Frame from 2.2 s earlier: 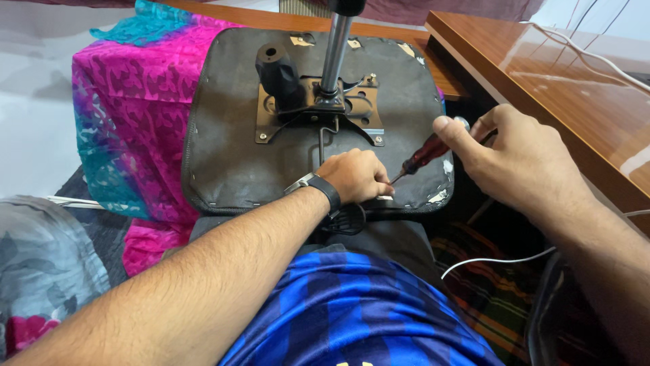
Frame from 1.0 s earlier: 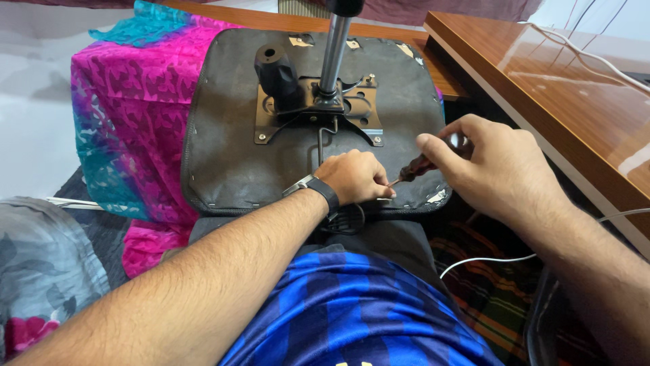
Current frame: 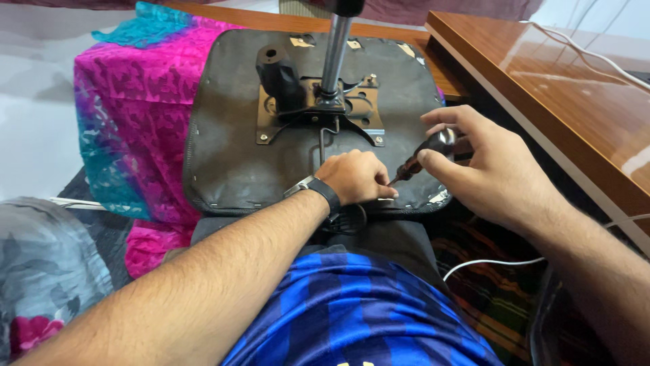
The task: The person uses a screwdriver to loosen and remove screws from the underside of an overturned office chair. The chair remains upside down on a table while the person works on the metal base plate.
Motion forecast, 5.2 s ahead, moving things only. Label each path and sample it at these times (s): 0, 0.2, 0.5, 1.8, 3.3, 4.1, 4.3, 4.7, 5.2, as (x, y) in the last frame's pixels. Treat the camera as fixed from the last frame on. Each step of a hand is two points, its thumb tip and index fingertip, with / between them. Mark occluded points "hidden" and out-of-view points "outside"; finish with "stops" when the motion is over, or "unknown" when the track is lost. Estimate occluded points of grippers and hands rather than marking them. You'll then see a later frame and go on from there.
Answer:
right hand: (430, 161)/(433, 127) (419, 163)/(398, 135) (421, 162)/(435, 146) (440, 137)/(433, 125) (432, 138)/(461, 146) (422, 147)/(435, 111) (431, 150)/(442, 143) (432, 152)/(455, 153) (433, 146)/(457, 146)

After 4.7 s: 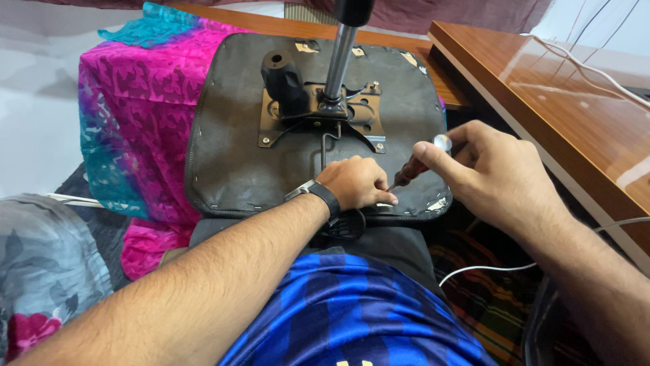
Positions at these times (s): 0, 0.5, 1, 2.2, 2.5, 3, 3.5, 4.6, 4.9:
red-handled screwdriver: (415, 166) (419, 167) (418, 164) (418, 163) (417, 160) (425, 164) (429, 167) (425, 167) (426, 162)
right hand: (433, 161)/(456, 162) (435, 155)/(459, 155) (432, 151)/(447, 146) (427, 160)/(425, 130) (431, 153)/(446, 133) (437, 149)/(443, 137) (438, 148)/(448, 137) (438, 158)/(452, 149) (447, 151)/(471, 156)

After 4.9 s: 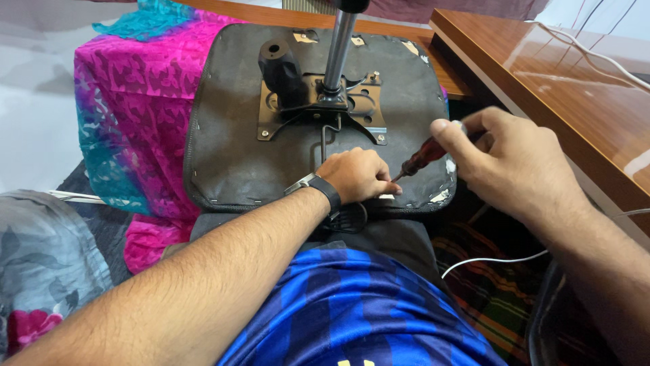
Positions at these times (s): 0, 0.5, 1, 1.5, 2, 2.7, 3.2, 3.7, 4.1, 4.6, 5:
right hand: (451, 140)/(475, 146) (443, 149)/(460, 147) (431, 150)/(431, 133) (424, 152)/(431, 116) (446, 144)/(485, 165) (425, 143)/(457, 114) (444, 148)/(472, 151) (432, 138)/(444, 126) (428, 143)/(438, 142) (435, 140)/(444, 119) (442, 145)/(444, 131)

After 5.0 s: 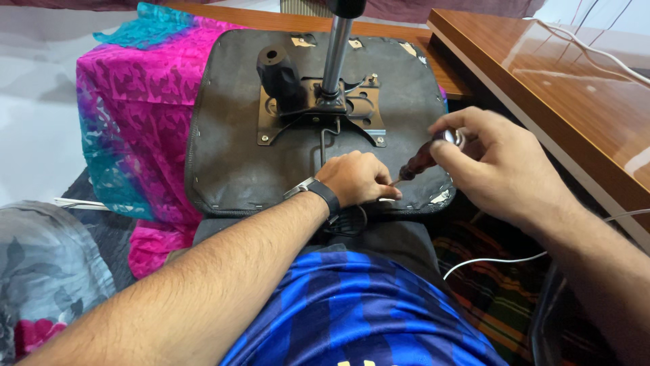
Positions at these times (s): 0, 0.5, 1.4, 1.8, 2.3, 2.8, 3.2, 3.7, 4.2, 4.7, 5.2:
red-handled screwdriver: (424, 157) (422, 154) (420, 157) (426, 161) (422, 159) (439, 167) (419, 159) (423, 157) (426, 163) (437, 180) (424, 157)
right hand: (439, 148)/(442, 133) (425, 132)/(433, 103) (432, 142)/(453, 134) (434, 143)/(454, 134) (434, 147)/(456, 144) (441, 133)/(466, 136) (430, 154)/(438, 135) (435, 143)/(451, 128) (436, 148)/(459, 150) (434, 147)/(469, 142) (431, 157)/(464, 169)

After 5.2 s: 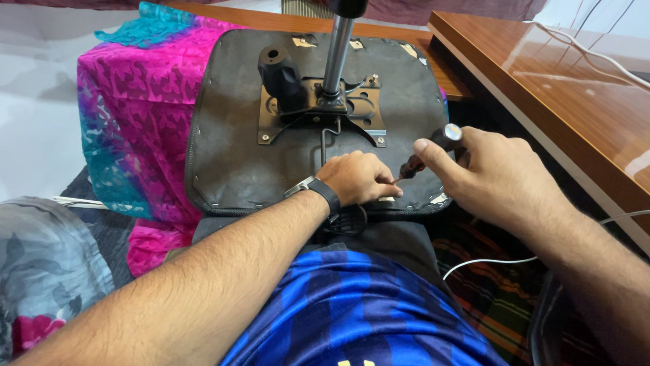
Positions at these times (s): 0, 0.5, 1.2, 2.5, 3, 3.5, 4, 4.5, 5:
red-handled screwdriver: (424, 157) (428, 166) (432, 176) (427, 162) (424, 153) (423, 158) (420, 162) (414, 163) (419, 163)
left hand: (401, 197)/(388, 188) (402, 200)/(387, 189) (402, 200)/(388, 192) (396, 197)/(388, 189) (394, 194)/(386, 187) (393, 197)/(386, 188) (390, 199)/(385, 190) stops
right hand: (431, 157)/(463, 169) (431, 148)/(439, 142) (429, 145)/(459, 138) (433, 152)/(438, 137) (420, 153)/(427, 126) (421, 161)/(419, 131) (412, 171)/(408, 137) (416, 174)/(419, 147) (416, 167)/(419, 146)

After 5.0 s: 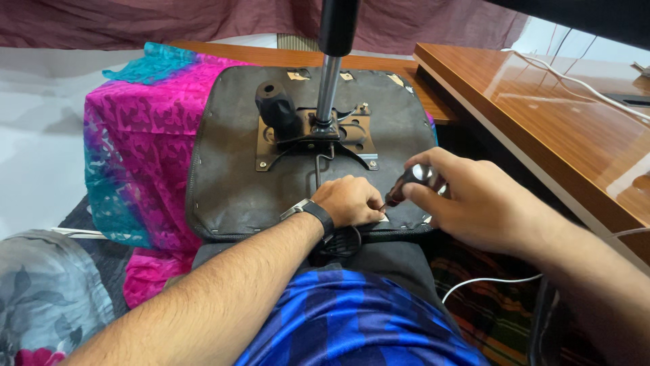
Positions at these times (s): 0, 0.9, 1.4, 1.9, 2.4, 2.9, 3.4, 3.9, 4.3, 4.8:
red-handled screwdriver: (406, 186) (410, 183) (413, 188) (410, 189) (410, 182) (417, 185) (424, 175) (424, 185) (414, 189) (413, 179)
right hand: (402, 190)/(406, 170) (399, 187)/(400, 154) (416, 191)/(442, 175) (414, 179)/(448, 176) (417, 177)/(446, 158) (424, 170)/(456, 184) (439, 157)/(434, 153) (439, 173)/(463, 177) (418, 174)/(456, 182) (442, 177)/(452, 159)

